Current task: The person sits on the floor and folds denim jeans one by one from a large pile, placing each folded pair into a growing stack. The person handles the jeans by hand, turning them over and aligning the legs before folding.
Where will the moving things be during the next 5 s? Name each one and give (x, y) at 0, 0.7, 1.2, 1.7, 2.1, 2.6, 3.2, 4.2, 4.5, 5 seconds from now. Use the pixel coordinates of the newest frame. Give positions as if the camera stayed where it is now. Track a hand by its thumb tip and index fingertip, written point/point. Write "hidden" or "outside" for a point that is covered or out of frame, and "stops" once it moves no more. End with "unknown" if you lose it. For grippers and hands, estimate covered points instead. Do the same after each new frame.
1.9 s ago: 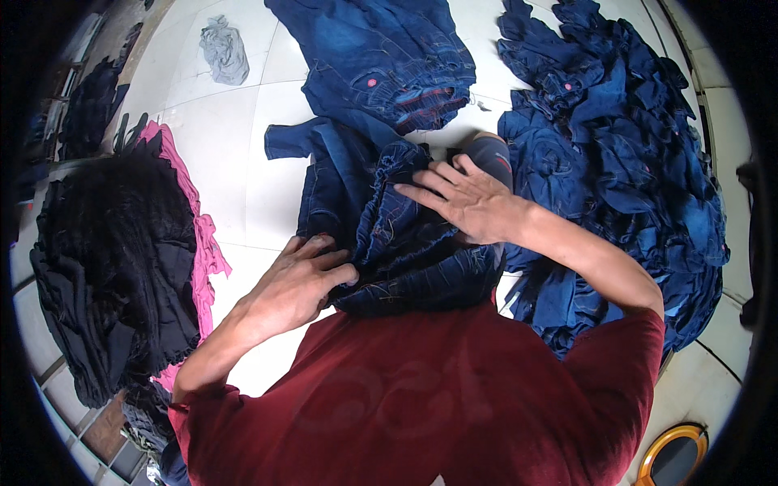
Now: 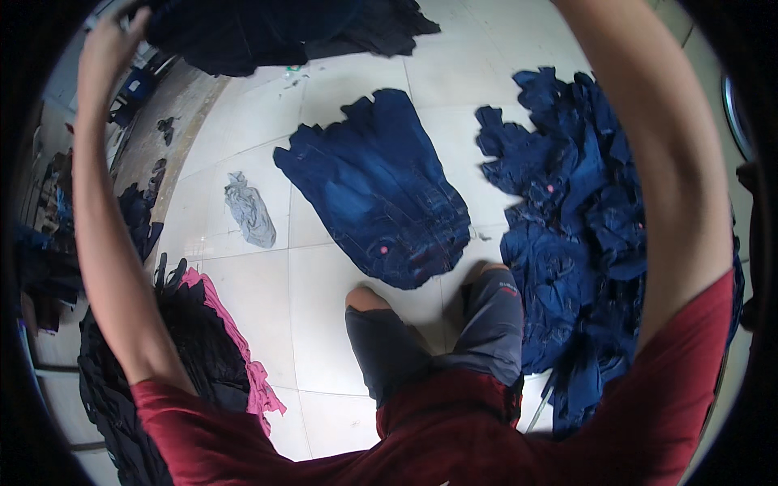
blue jeans with elastic waist: (261, 24) (385, 191) stops
blue jeans with yellow pocket stitching: hidden hidden (532, 281) (540, 276) (573, 312) (442, 306) (432, 313) (280, 288) (298, 302) (320, 327)
dark blue jeans: hidden hidden hidden hidden (626, 349) (564, 297) (570, 303) (684, 282) (580, 302) hidden
blue jeans with elastic waist: hidden hidden hidden hidden hidden hidden hidden (585, 364) (585, 364) (566, 340)
left hand: (163, 27)/(149, 22) (397, 309)/(390, 284) (403, 327)/(399, 311) (479, 328)/(484, 313) (558, 340)/(582, 301) (408, 310)/(421, 307) (416, 336)/(415, 323) (240, 326)/(248, 304) (260, 326)/(264, 310) (284, 354)/(286, 341)
right hand: outside (473, 264)/(474, 258) (555, 333)/(537, 360) (574, 313)/(571, 312) (643, 347)/(642, 337) (592, 312)/(604, 301) (455, 357)/(455, 342) (734, 289)/(738, 255) (569, 388)/(582, 375) (537, 327)/(555, 324)

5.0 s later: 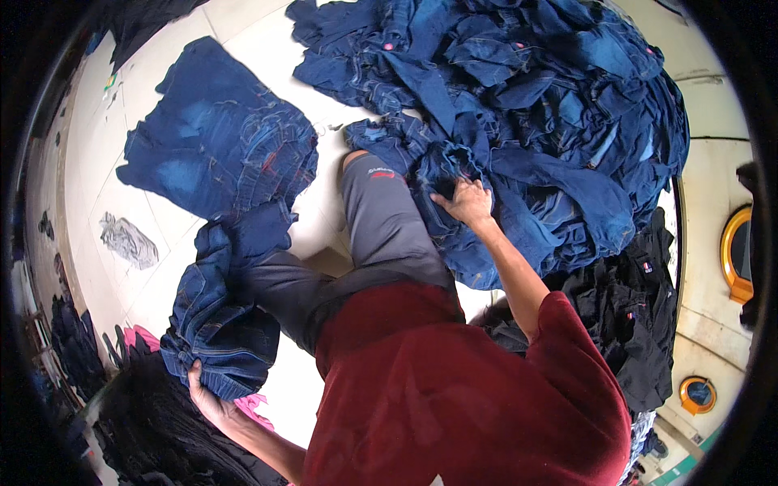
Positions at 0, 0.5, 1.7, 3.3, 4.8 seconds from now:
blue jeans with yellow pocket stitching: (222, 310) (219, 313) (296, 263) (329, 279) hidden
blue jeans with elastic waist: (459, 200) (394, 203) (347, 253) (348, 285) hidden
left hand: (194, 364)/(194, 347) (198, 349)/(190, 340) (347, 282)/(352, 273) (304, 350)/(327, 330) unknown
right hand: (437, 194)/(458, 182) (450, 132)/(451, 134) (412, 309)/(395, 299) (452, 306)/(443, 294) unknown

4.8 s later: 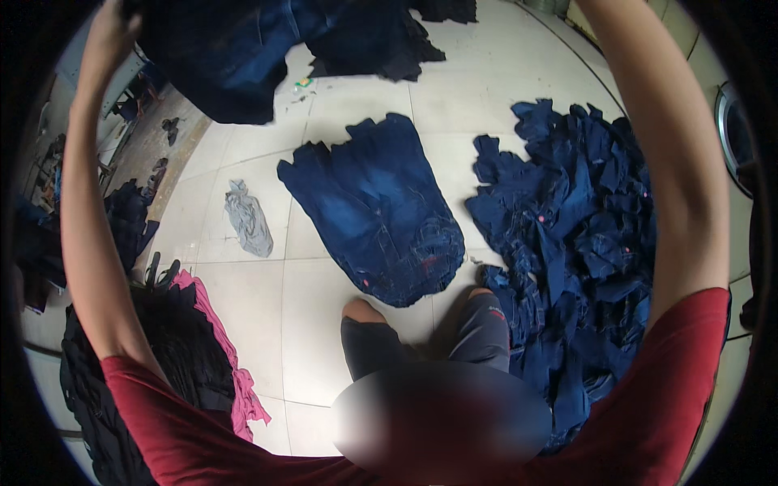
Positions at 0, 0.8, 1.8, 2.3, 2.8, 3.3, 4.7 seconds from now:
blue jeans with yellow pocket stitching: (255, 43) (422, 201) stops
blue jeans with yellow pocket stitching: hidden (519, 304) (463, 319) (456, 330) (448, 291) (438, 287) (481, 377)
blue jeans with elastic waist: hidden hidden hidden (543, 310) (599, 292) (529, 384) (495, 365)
left hand: (148, 27)/outside (382, 306)/(373, 284) (426, 343)/(420, 341) (419, 326)/(436, 334) (394, 250)/(393, 238) (409, 251)/(406, 245) (447, 434)/(467, 411)
right hand: outside (480, 293)/(492, 279) (527, 259)/(527, 271) (549, 347)/(548, 337) (654, 287)/(650, 282) (568, 461)/(582, 447) (551, 383)/(564, 362)

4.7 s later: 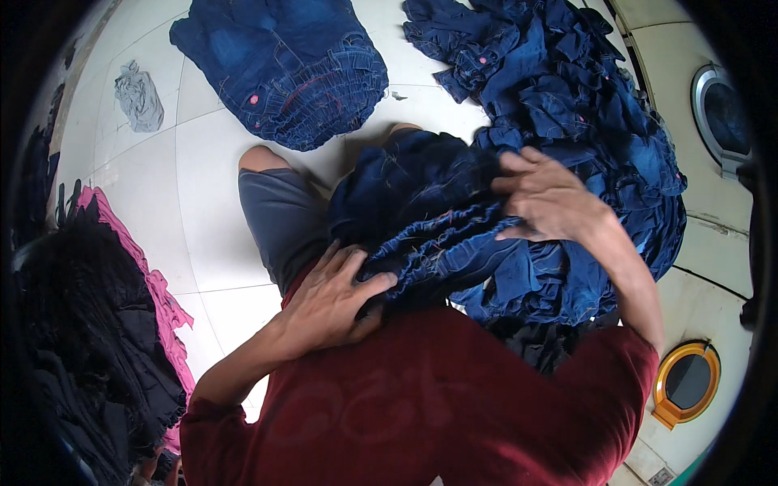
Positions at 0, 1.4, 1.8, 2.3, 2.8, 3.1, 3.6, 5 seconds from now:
blue jeans with yellow pocket stitching: (413, 225) hidden (279, 27) (324, 44) stops
blue jeans with pink tag: hidden hidden hidden (498, 209) (504, 204) (511, 153) (338, 94) hidden
blue denim jeans: hidden hidden hidden hidden (461, 250) (486, 239) (439, 193) (439, 193)

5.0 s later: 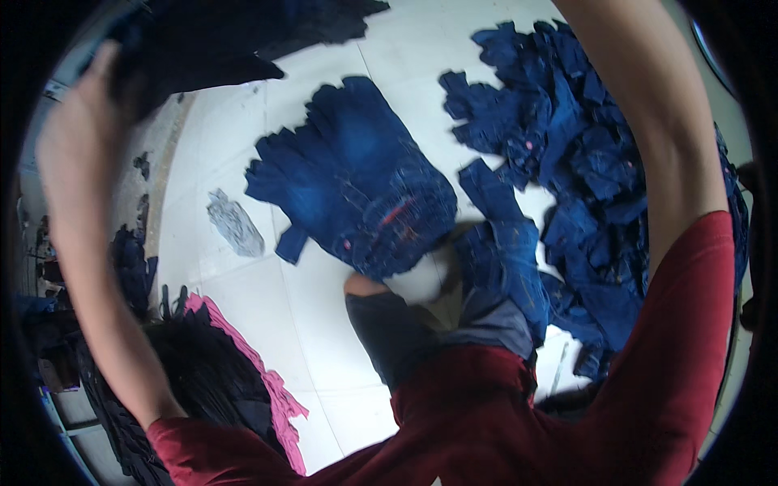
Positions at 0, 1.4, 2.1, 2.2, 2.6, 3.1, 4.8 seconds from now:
blue jeans with pink tag: (231, 36) (343, 182) (343, 182) (343, 182) hidden hidden hidden
blue denim jeans: (498, 255) (519, 219) outside (232, 1) (360, 183) stops
blue jeans with yellow pocket stitching: hidden hidden (530, 279) (530, 279) (530, 279) (540, 271) (344, 415)
left hand: (135, 78)/(116, 56) (460, 340)/(449, 212) unknown

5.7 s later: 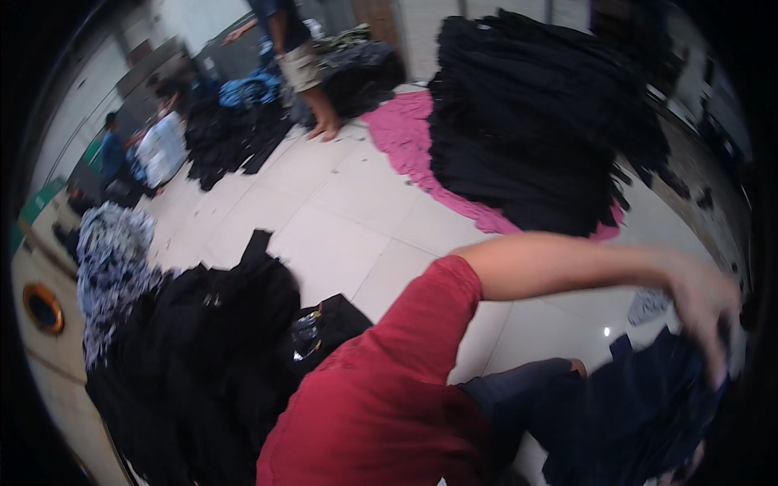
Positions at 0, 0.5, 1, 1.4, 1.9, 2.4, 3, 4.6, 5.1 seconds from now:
blue jeans with yellow pocket stitching: (644, 413) (687, 327) hidden (637, 408) (637, 419) (637, 419) (637, 419) (637, 419) hidden
blue jeans with pink tag: outside outside outside outside outside outside hidden (688, 431) (638, 444)
left hand: (705, 395)/(707, 372) (739, 233)/(747, 215) unknown

